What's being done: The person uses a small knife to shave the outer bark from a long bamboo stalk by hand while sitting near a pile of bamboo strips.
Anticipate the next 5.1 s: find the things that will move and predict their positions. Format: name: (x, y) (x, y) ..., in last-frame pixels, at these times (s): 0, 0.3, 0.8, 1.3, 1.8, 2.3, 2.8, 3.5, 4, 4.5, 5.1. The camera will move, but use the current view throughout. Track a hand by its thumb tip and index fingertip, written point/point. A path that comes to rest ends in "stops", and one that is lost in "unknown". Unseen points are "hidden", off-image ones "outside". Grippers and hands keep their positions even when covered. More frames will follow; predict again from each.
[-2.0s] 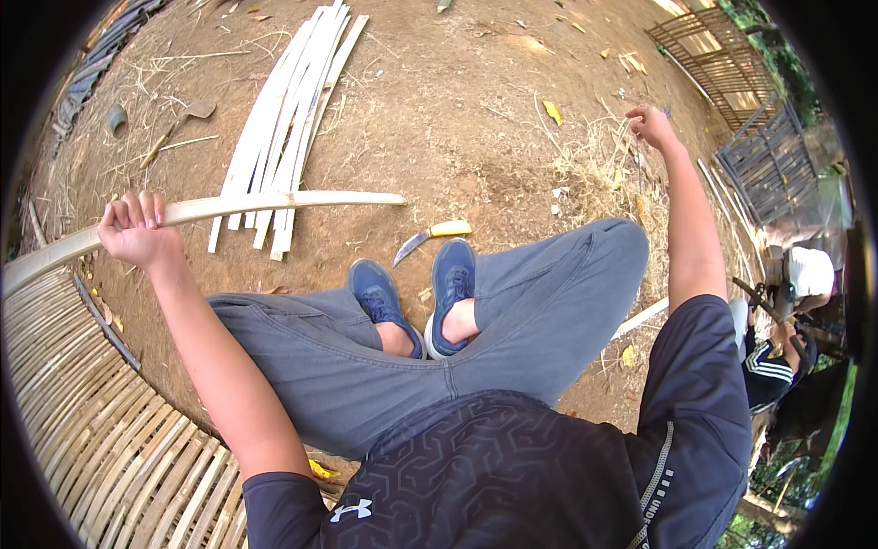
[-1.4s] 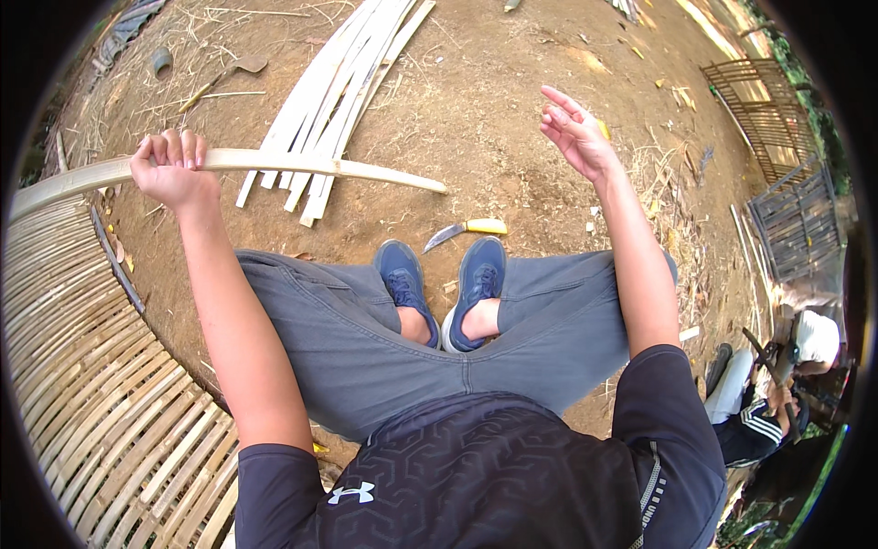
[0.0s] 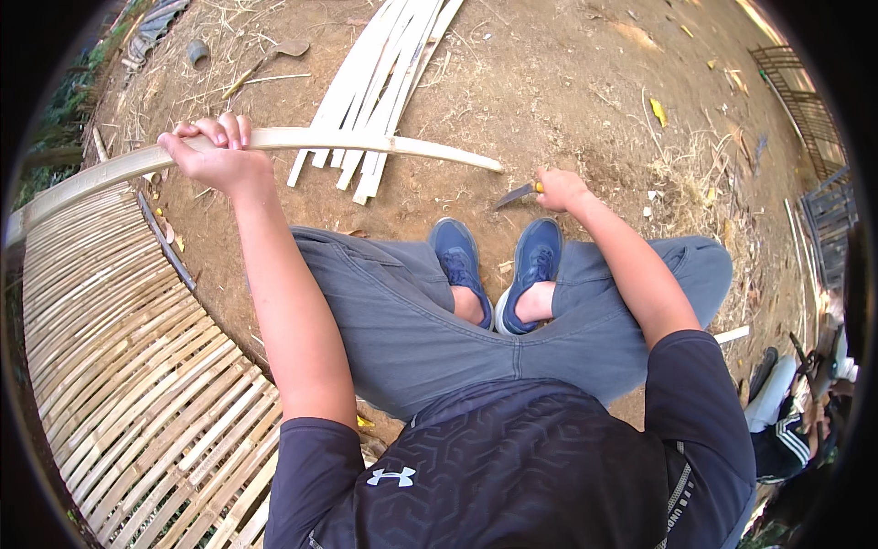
long bamboo strip: (233, 141) (229, 134) (214, 142) (216, 131) (214, 138) (218, 130) (237, 128) (268, 115) (268, 111) (262, 111) (246, 132)
small knife with yellow handle: (531, 188) (559, 119) (413, 142) (423, 135) (442, 136) (461, 135) (481, 129) (512, 130) (519, 138) (542, 144) (516, 151)
left hand: (161, 143)/(196, 129) (153, 160)/(213, 125) (168, 147)/(234, 136) (207, 100)/(238, 131) (200, 106)/(227, 134) (202, 101)/(225, 129) (198, 105)/(219, 132) (189, 93)/(210, 123) (189, 92)/(211, 122) (161, 123)/(227, 105) (210, 103)/(230, 121)
right hand: (542, 195)/(548, 182) (558, 140)/(564, 147) (436, 152)/(452, 150) (458, 146)/(471, 142) (466, 148)/(479, 145) (480, 150)/(492, 148) (491, 151)/(501, 149) (508, 156)/(507, 153) (520, 161)/(526, 161) (544, 167)/(552, 168) (507, 164)/(519, 155)

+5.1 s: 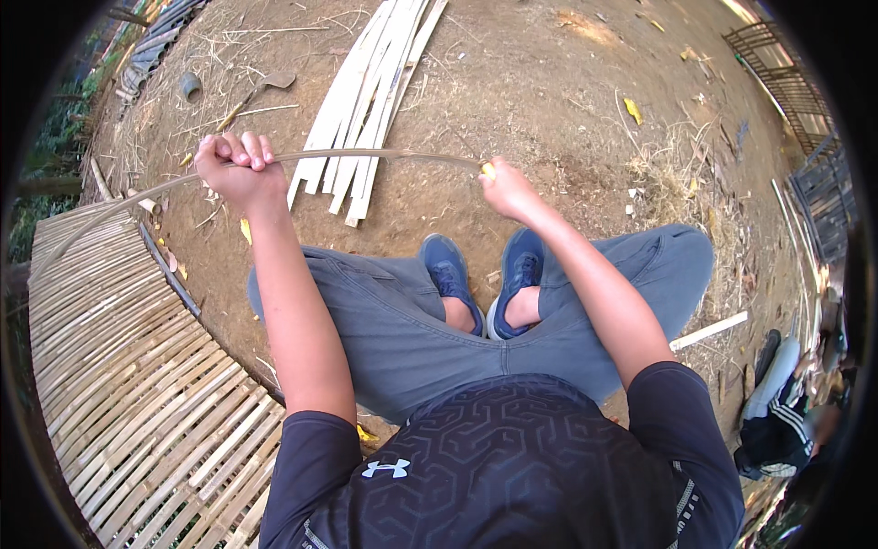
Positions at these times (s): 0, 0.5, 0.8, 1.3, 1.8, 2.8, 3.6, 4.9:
long bamboo strip: (240, 165) (241, 163) (238, 167) (232, 180) (232, 184) (232, 180) (238, 172) (236, 169)
small knife with yellow handle: (480, 165) (437, 166) (458, 166) (448, 161) (405, 162) (423, 166) (443, 172) (484, 176)
left hand: (206, 140)/(225, 156) (207, 143)/(223, 156) (204, 145)/(220, 157) (199, 165)/(211, 176) (200, 167)/(210, 179) (200, 168)/(211, 179) (199, 162)/(208, 175) (199, 152)/(211, 164)
right hand: (483, 177)/(494, 168) (443, 182)/(453, 175) (461, 182)/(471, 172) (443, 192)/(444, 181) (427, 189)/(424, 178) (444, 191)/(442, 180) (454, 198)/(453, 185) (484, 192)/(490, 185)

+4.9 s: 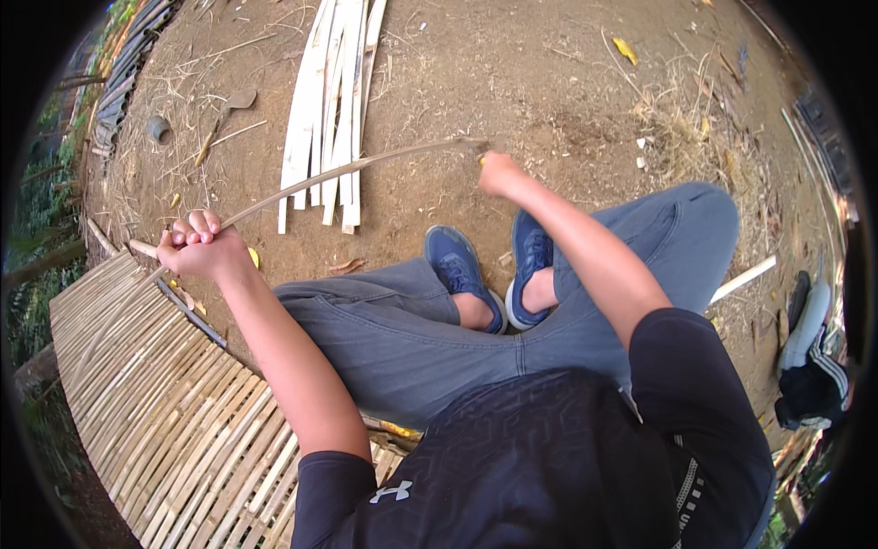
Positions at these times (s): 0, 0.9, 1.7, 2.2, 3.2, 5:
long bamboo strip: (206, 235) (190, 241) (197, 21) (266, 54) (261, 79) (262, 126)
small knife with yellow handle: (477, 154) (504, 104) (593, 25) (503, 93) (440, 104) (477, 87)
left hand: (164, 232)/(179, 242) (150, 230)/(185, 225) outside/(301, 8) (280, 31)/(299, 53) (284, 49)/(292, 86) (286, 92)/(317, 110)
right hand: (481, 172)/(486, 161) (507, 122)/(520, 121) (602, 38)/(611, 32) (509, 106)/(516, 108) (457, 109)/(463, 121) (488, 95)/(496, 105)

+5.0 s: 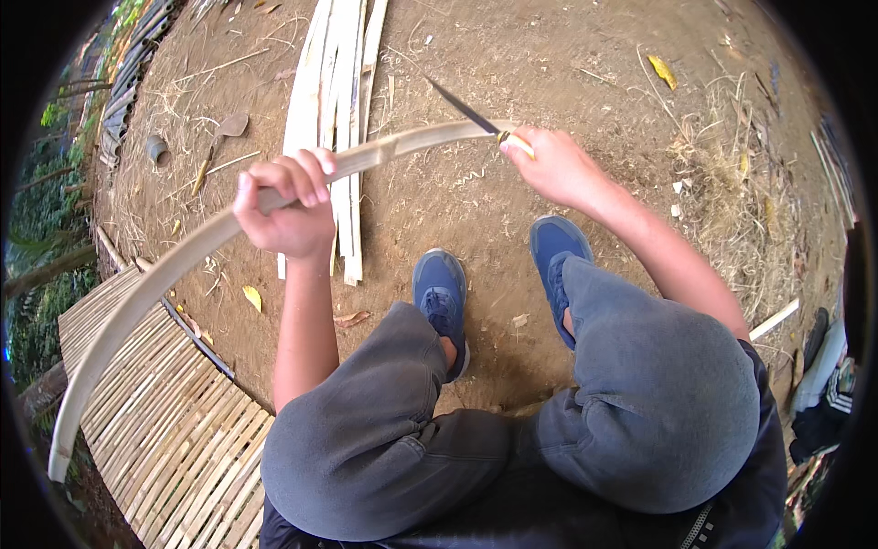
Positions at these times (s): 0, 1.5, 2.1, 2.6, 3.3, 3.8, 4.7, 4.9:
long bamboo strip: (219, 229) (337, 253) (358, 279) (422, 293) (418, 305) (431, 300) (396, 314) (401, 318)
small knife with yellow handle: (495, 132) (517, 146) (520, 158) (521, 149) (528, 163) (527, 177) (516, 170) (506, 170)
left hand: (243, 178)/(285, 198) (406, 180)/(420, 191) (434, 198)/(444, 207) (499, 213)/(484, 218) (478, 215)/(484, 223) (483, 223)/(488, 231) (450, 242)/(454, 249) (456, 238)/(459, 247)
right hand: (510, 145)/(518, 152) (528, 163)/(529, 158) (530, 173)/(531, 171) (529, 163)/(529, 160) (540, 179)/(541, 163) (544, 197)/(555, 188) (529, 185)/(534, 173) (520, 183)/(527, 170)

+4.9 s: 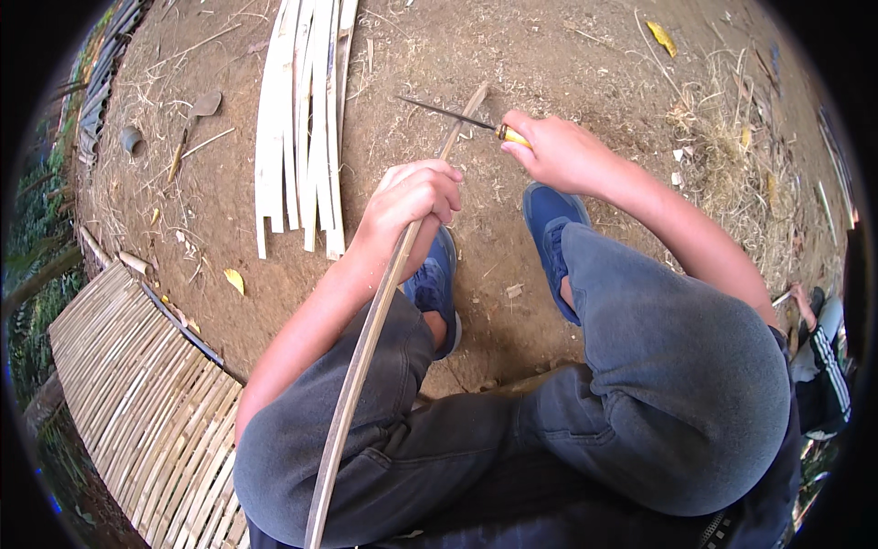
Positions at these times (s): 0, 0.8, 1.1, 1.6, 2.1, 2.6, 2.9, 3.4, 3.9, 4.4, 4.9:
long bamboo strip: (381, 299) (371, 334) (365, 316) (363, 313) (352, 310) (344, 314) (349, 317) (254, 280) (200, 148) (179, 165) (200, 236)
small knife with yellow handle: (492, 129) (491, 130) (488, 129) (483, 126) (483, 126) (483, 123) (492, 109) (471, 73) (459, 53) (453, 30) (457, 102)
left hand: (439, 205)/(443, 215) (445, 208)/(444, 215) (437, 193)/(440, 201) (435, 187)/(448, 188) (403, 166)/(416, 155) (421, 202)/(408, 155) (440, 213)/(420, 179) (371, 153)/(373, 152) (359, 76)/(344, 63) (225, 79)/(262, 90) (230, 133)/(260, 186)
right hand: (509, 143)/(515, 129) (501, 144)/(513, 142) (498, 142)/(509, 137) (492, 142)/(497, 132) (497, 145)/(500, 134) (495, 142)/(498, 129) (499, 127)/(504, 117) (468, 129)/(475, 102) (443, 110)/(448, 77) (455, 73)/(455, 57) (475, 125)/(486, 116)

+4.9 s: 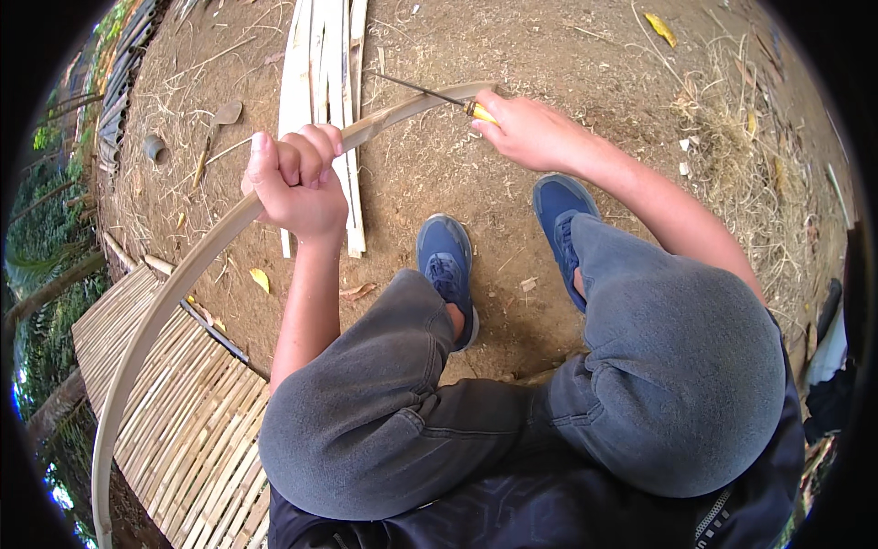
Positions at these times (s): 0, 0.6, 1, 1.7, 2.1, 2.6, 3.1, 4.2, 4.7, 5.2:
small knife with yellow handle: (462, 104) (482, 102) (462, 109) (488, 111) (478, 100) (496, 94) (420, 123) (457, 105) (473, 96) (500, 94)
left hand: (256, 138)/(283, 183) (272, 146)/(294, 198) (265, 143)/(286, 192) (264, 140)/(285, 189) (264, 152)/(283, 199) (254, 149)/(276, 195) (245, 165)/(267, 204) (244, 168)/(261, 207) (245, 159)/(263, 201) (248, 150)/(267, 195)
right hand: (479, 125)/(491, 117) (496, 120)/(505, 117) (488, 129)/(495, 125) (515, 133)/(512, 121) (503, 127)/(500, 115) (516, 118)/(510, 105) (462, 142)/(461, 133) (484, 130)/(473, 121) (493, 120)/(489, 113) (522, 116)/(517, 107)

